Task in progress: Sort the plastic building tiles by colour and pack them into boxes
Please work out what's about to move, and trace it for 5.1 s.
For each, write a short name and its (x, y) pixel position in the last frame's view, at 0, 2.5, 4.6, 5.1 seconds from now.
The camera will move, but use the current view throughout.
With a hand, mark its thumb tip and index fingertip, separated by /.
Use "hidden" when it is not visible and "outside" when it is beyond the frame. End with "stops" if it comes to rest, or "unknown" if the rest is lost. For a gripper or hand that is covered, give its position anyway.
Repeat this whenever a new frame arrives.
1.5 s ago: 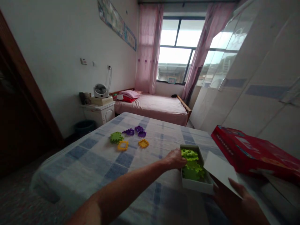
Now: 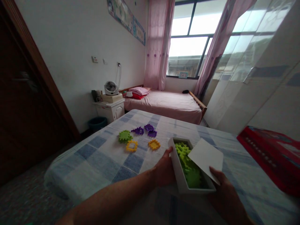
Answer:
small white box with grey interior: (190, 169) (149, 122) hidden (172, 132)
white lid with red mark: hidden (205, 159) hidden (175, 123)
bunch of green plastic tiles: (188, 166) (142, 142) stops
left hand: (173, 147)/(193, 157) (140, 113)/(150, 118) (182, 161)/(185, 164) unknown

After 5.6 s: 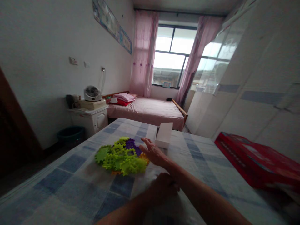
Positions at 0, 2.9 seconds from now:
left hand: (177, 188)/(180, 187) (185, 173)/(189, 187)
right hand: (140, 147)/(139, 139) (230, 221)/(222, 202)

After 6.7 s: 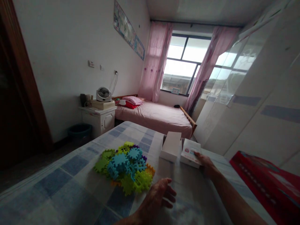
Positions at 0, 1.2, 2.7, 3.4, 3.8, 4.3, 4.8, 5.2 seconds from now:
white lid with red mark: (172, 143) (160, 139) (161, 140) (161, 138) (164, 142) (166, 142) (167, 138) (160, 137)
small white box: (190, 159) (189, 149) stops
white lid with printed label: (191, 150) (187, 148) (187, 148) (172, 135) (175, 140) stops
left hand: (165, 180)/(172, 182) (165, 179)/(175, 189) stops
right hand: (195, 151)/(195, 151) (160, 148)/(162, 146) (164, 151)/(163, 142) (164, 148)/(161, 141) (167, 154)/(164, 143) (180, 151)/(176, 146) (182, 147)/(178, 142) (183, 145)/(179, 142)

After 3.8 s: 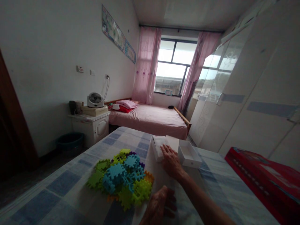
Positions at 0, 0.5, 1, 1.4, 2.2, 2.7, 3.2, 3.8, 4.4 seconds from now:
small white box with grey interior: (158, 154) (158, 154) (158, 154) (158, 154) (158, 154) (158, 154) (158, 154) (151, 147) (147, 147)
white lid with red mark: (161, 146) (164, 145) (164, 142) (157, 141) (157, 141) (157, 141) (157, 141) (150, 137) (144, 136)
small white box: (189, 154) (189, 154) (189, 154) (189, 154) (189, 154) (189, 154) (189, 154) (189, 154) (181, 148)
white lid with printed label: (172, 144) (172, 144) (172, 141) (174, 141) (195, 141) (189, 149) (184, 149) (184, 149) (181, 144)
right hand: (166, 158)/(162, 146) (178, 153)/(173, 148) (179, 149)/(175, 144) (181, 147)/(176, 144) (209, 143)/(209, 141) (195, 141)/(193, 141) (180, 151)/(186, 142) (151, 155)/(153, 143) (174, 147)/(183, 139)

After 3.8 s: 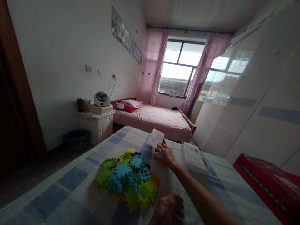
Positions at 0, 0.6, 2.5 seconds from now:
white lid with red mark: (156, 138) (149, 137) (149, 137)
small white box: (193, 162) (189, 152) (178, 159)
white lid with printed label: (194, 155) (189, 148) (178, 153)
left hand: (173, 190)/(185, 206) (175, 189)/(184, 204) (172, 195)/(174, 200)
right hand: (156, 156)/(158, 145) (180, 150)/(189, 143) unknown

